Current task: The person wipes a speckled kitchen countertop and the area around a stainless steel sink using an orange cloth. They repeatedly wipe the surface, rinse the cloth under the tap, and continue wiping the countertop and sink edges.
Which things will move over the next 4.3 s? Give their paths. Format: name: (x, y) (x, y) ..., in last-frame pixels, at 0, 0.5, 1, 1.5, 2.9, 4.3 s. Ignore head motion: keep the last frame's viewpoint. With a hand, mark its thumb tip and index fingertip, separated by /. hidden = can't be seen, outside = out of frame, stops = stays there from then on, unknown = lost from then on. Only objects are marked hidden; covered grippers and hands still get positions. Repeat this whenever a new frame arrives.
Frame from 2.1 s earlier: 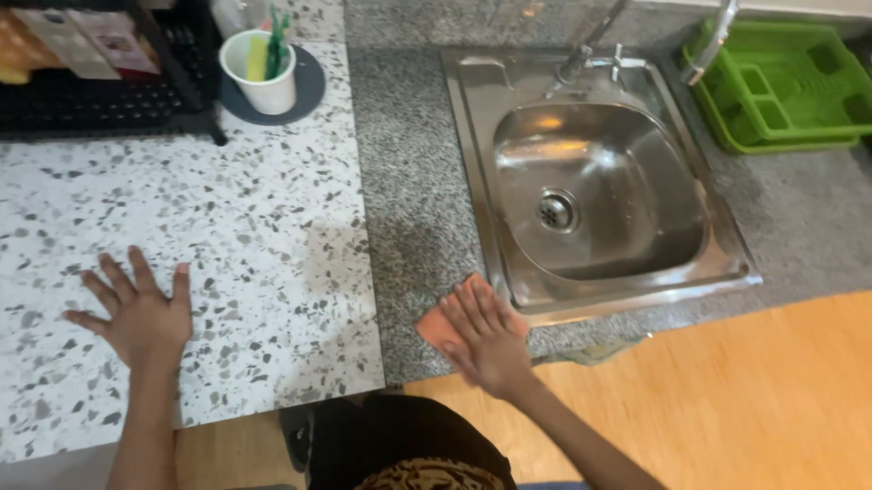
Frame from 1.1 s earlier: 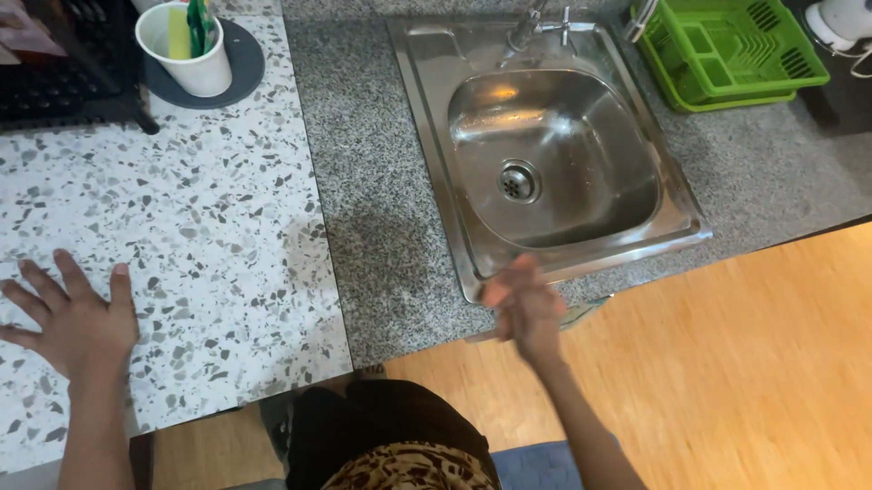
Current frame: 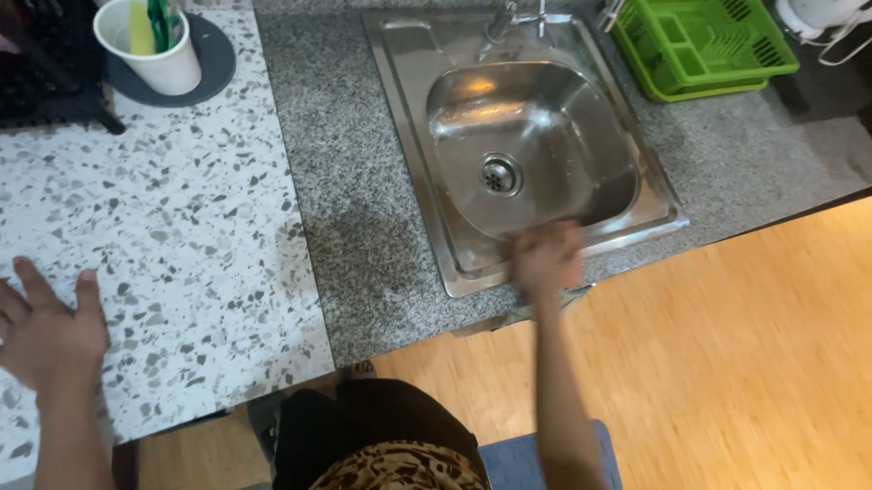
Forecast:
orange cloth: (552, 264) (520, 276) (512, 274) (485, 259) (391, 242) (208, 269)
right hand: (525, 230)/(535, 239) (508, 293)/(504, 274) (518, 268)/(503, 267) (472, 228)/(454, 255) (352, 256)/(354, 219) (225, 211)/(218, 258)

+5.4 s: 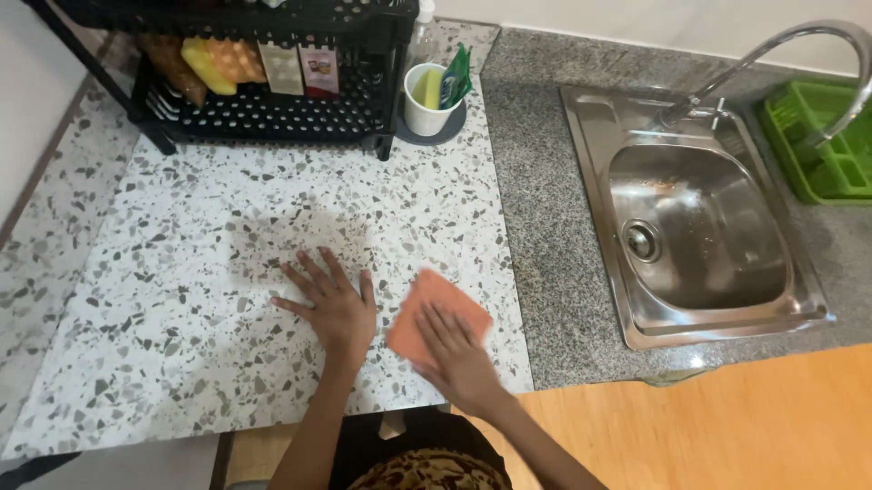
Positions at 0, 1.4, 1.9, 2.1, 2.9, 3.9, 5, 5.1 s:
orange cloth: (436, 320) (416, 360) (398, 300) (392, 256) (546, 266) (704, 237) (640, 221) (647, 224)
left hand: (365, 271)/(321, 248) (315, 408)/(295, 352) (414, 317)/(413, 301) (402, 273)/(399, 237) (554, 281)/(539, 262) (743, 209)/(742, 216) (648, 189)/(635, 188) (653, 196)/(643, 190)
right hand: (417, 355)/(416, 306) (458, 355)/(432, 335) (465, 316)/(480, 294) (463, 330)/(483, 305) (520, 309)/(553, 275) (666, 256)/(670, 253) (662, 224)/(648, 225) (670, 214)/(652, 226)

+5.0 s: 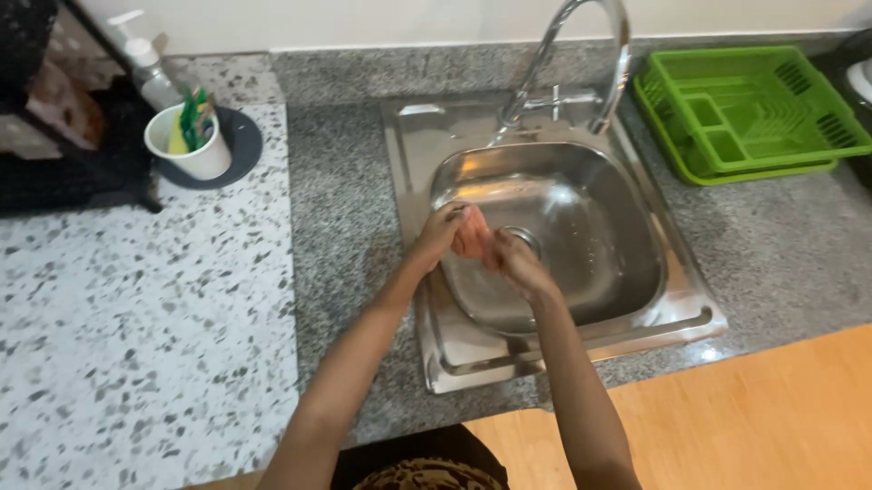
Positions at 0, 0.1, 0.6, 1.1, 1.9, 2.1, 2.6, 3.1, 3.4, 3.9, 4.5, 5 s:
orange cloth: (473, 235) (469, 240) (307, 304) (150, 346) (181, 296) (154, 358) (76, 238) (18, 248) (44, 236) (147, 243) (95, 332) (151, 305)
left hand: (473, 200)/(472, 199) (469, 207)/(468, 201) (296, 297)/(293, 248) (112, 344)/(102, 297) (204, 289)/(186, 258) (183, 354)/(163, 313) (106, 222)/(65, 207) (58, 229)/outside (69, 203)/(14, 206) (176, 231)/(137, 210) (128, 342)/(115, 325) (178, 284)/(151, 264)
right hand: (487, 237)/(481, 239) (484, 226)/(472, 240) (337, 290)/(323, 295) (197, 309)/(203, 291) (227, 328)/(247, 293) (235, 330)/(252, 293) (233, 329)/(251, 295) (228, 329)/(246, 294) (228, 329)/(250, 291) (224, 331)/(240, 292) (234, 262)/(242, 253) (209, 161)/(201, 141)

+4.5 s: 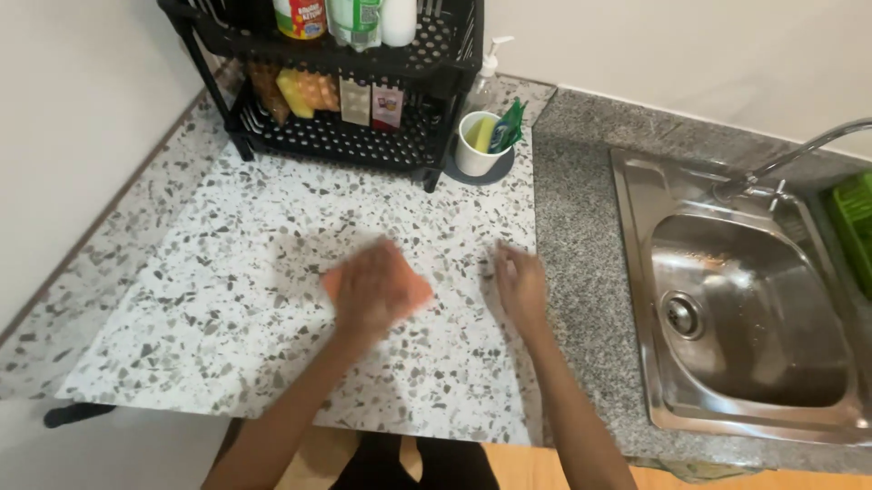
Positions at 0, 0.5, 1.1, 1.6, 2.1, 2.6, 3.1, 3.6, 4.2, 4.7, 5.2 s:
orange cloth: (377, 286) (395, 273) (489, 162) (477, 168) (480, 159) (482, 146) (469, 149) (482, 136) (483, 134) (452, 259) (418, 281)
white cup holding a sponge and green sachet: (480, 144) (470, 147) (588, 204) (591, 200) (591, 200) (591, 200) (591, 200) (591, 200) (591, 200) (573, 190) (476, 140)
left hand: (399, 301)/(394, 285) (420, 261)/(404, 238) (498, 160)/(484, 133) (494, 168)/(466, 146) (498, 160)/(503, 145) (494, 146)/(481, 126) (485, 165)/(477, 150) (500, 124)/(507, 132) (508, 144)/(501, 138) (453, 216)/(450, 216) (379, 250)/(378, 245)
right hand: (492, 257)/(492, 251) (484, 166)/(484, 148) (601, 230)/(604, 221) (587, 277)/(610, 251) (565, 287)/(585, 260) (570, 287)/(583, 264) (573, 284)/(580, 265) (574, 280)/(579, 263) (582, 270)/(589, 251) (582, 212)/(584, 204) (492, 158)/(492, 147)

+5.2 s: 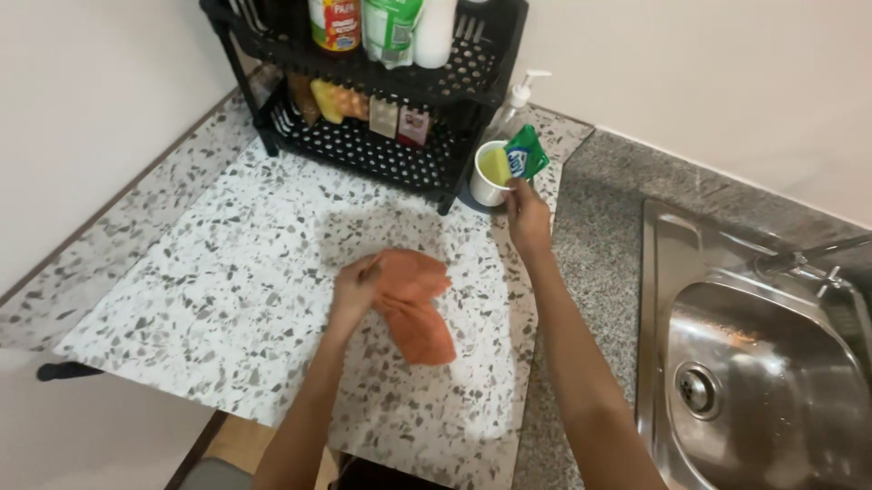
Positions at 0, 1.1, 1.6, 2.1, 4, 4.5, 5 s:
orange cloth: (413, 301) (437, 298) (440, 293) (436, 302) (269, 213) (309, 356) (182, 321)
left hand: (380, 263)/(382, 258) (403, 283)/(412, 247) (412, 258)/(417, 234) (419, 258)/(409, 244) (288, 217)/(278, 185) (329, 326)/(336, 347) (158, 313)/(218, 298)
right hand: (509, 194)/(511, 183) (464, 302)/(475, 294) (490, 303)/(500, 284) (500, 287)/(498, 279) (480, 308)/(503, 296) (483, 309)/(503, 293) (477, 303)/(494, 292)

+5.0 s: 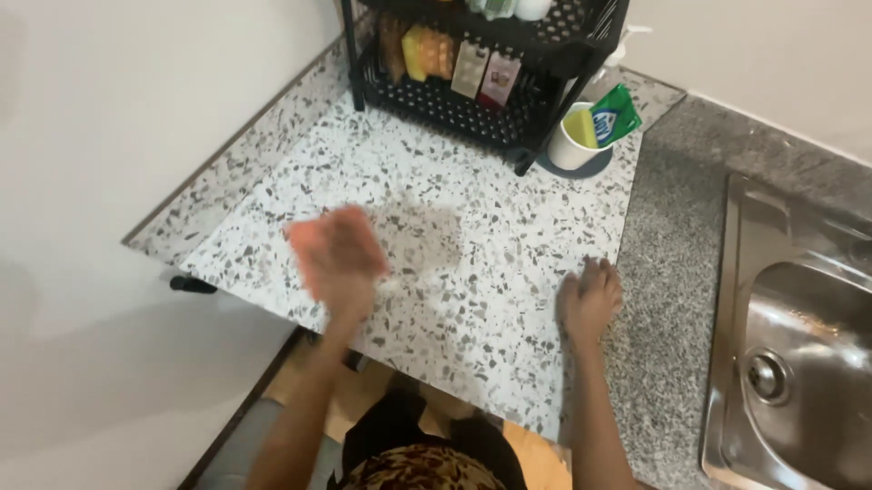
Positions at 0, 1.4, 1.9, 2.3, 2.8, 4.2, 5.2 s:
orange cloth: (337, 250) (663, 405) (656, 376) (709, 359) (605, 415) (659, 294) (698, 346)
left hand: (320, 240)/(364, 234) (483, 317)/(442, 297) (484, 316)/(443, 298) (482, 317)/(442, 298) (482, 314)/(442, 295) stops
right hand: (566, 277)/(582, 268) (639, 408)/(613, 389) (643, 374)/(639, 377) (681, 338)/(673, 342) (585, 418)/(583, 399) (640, 324)/(649, 279) (696, 354)/(672, 325)

